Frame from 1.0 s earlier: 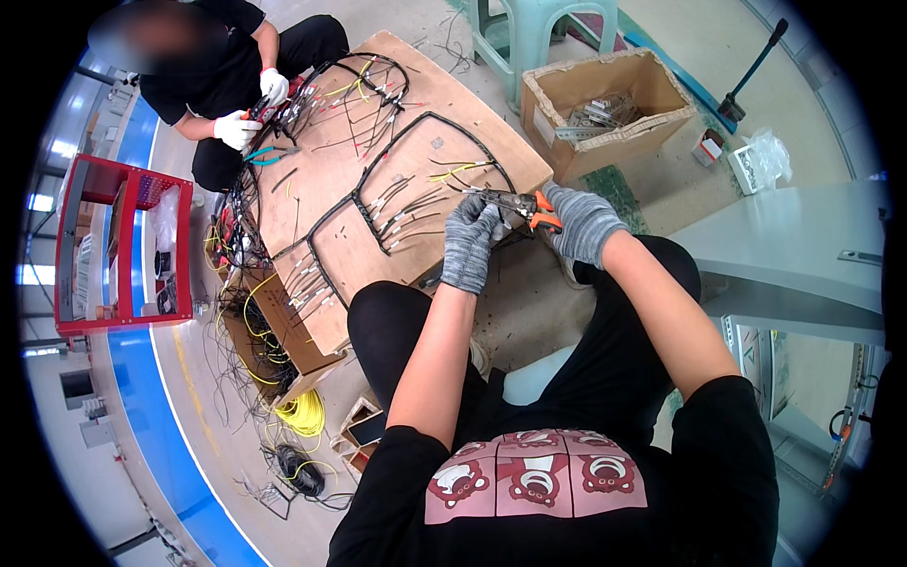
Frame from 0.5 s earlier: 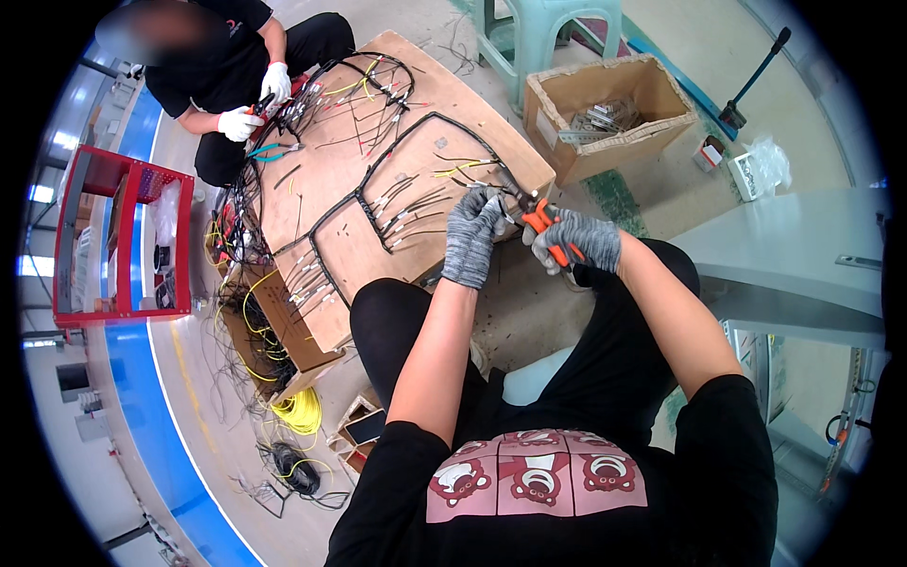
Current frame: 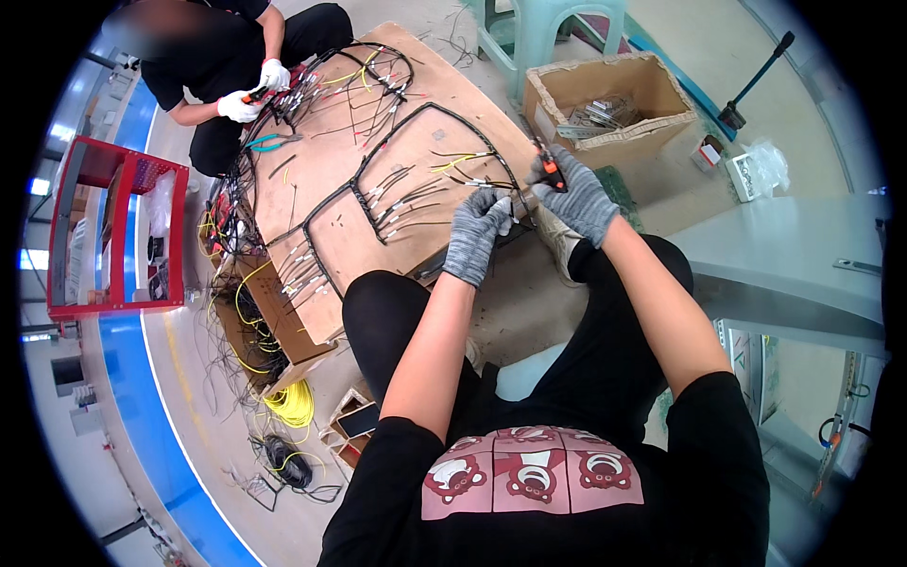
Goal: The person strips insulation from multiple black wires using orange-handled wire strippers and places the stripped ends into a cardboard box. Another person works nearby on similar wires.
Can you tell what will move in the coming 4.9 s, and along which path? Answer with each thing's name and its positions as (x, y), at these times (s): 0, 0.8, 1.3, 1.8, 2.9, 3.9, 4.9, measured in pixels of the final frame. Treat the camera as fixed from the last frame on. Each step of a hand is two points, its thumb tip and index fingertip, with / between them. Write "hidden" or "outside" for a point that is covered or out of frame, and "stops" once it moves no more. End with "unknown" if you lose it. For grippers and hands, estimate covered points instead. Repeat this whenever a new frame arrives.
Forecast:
orange-handled wire strippers: (547, 166) (588, 139) (536, 194) (533, 195) (533, 198) (531, 198) (577, 140)
left hand: (508, 202)/(511, 205) (497, 205)/(501, 203) (495, 197)/(497, 193) stops
right hand: (536, 188)/(536, 160) (595, 153)/(598, 136) (567, 209)/(560, 188) (565, 210)/(557, 184) (561, 210)/(553, 184) (556, 213)/(551, 181) (571, 171)/(564, 160)

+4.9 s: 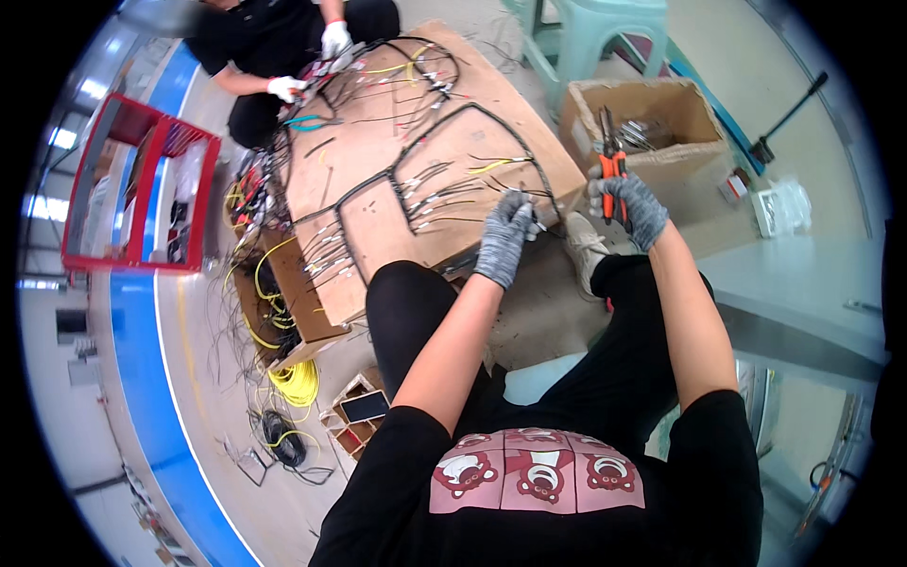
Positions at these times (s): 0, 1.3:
orange-handled wire strippers: (611, 157) (479, 201)
bunch of black wires with white labels: (533, 211) (511, 252)
left hand: (530, 207)/(534, 201) (437, 332)/(438, 317)
right hand: (602, 186)/(596, 175) (488, 221)/(489, 182)

